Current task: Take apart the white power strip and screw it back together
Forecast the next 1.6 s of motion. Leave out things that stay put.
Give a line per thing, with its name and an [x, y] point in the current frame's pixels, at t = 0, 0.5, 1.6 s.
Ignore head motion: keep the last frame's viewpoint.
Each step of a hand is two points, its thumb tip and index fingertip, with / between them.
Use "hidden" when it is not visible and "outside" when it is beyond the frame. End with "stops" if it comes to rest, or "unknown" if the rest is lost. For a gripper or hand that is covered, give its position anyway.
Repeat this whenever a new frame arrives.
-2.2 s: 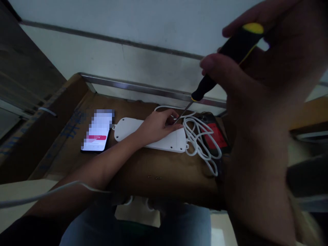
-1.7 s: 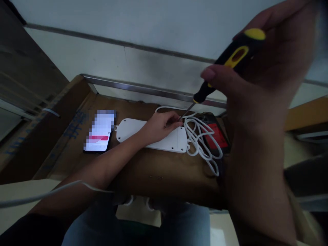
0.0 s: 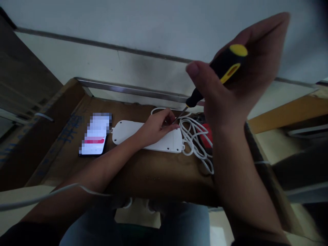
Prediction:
right hand: [190, 65]/[215, 63] [191, 66]/[213, 57] [200, 60]/[215, 60]

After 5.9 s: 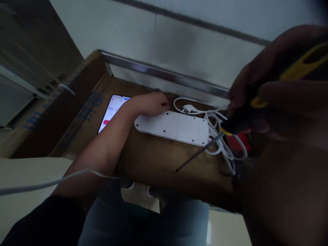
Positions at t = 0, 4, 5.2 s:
black and yellow screwdriver: [251, 111] [249, 43] [227, 29]
small dark screw: [176, 171] [168, 108] [158, 106]
left hand: [166, 108]/[165, 112] [197, 108]/[184, 103] [199, 88]/[185, 86]

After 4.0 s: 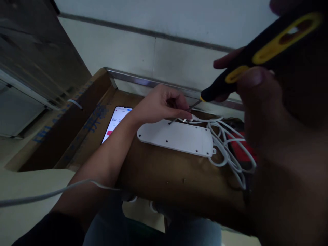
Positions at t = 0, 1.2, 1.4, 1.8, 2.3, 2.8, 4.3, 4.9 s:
black and yellow screwdriver: [240, 70] [219, 57] [216, 55] [207, 49] [209, 48] [213, 57] [203, 52] [200, 58]
small dark screw: [169, 124] [160, 121] [159, 120] [165, 119] [166, 118] [164, 119] [161, 120] [158, 117]
left hand: [198, 120]/[185, 115] [199, 102]/[185, 100] [199, 106]/[190, 98] [195, 96]/[186, 101] [193, 99]/[185, 101] [197, 104]/[187, 107] [196, 103]/[180, 103] [164, 144]/[169, 122]

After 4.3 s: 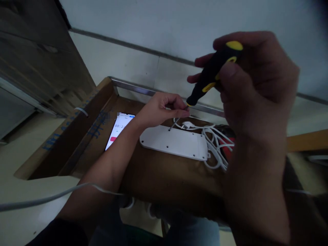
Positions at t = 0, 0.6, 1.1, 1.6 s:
black and yellow screwdriver: [204, 82] [203, 88] [209, 89] [225, 99]
left hand: [196, 116]/[181, 113] [165, 149]/[169, 128] [168, 151]/[170, 130] [169, 152]/[172, 131]
right hand: [220, 74]/[220, 47] [233, 65]/[202, 50] [216, 65]/[228, 59] [239, 86]/[228, 83]

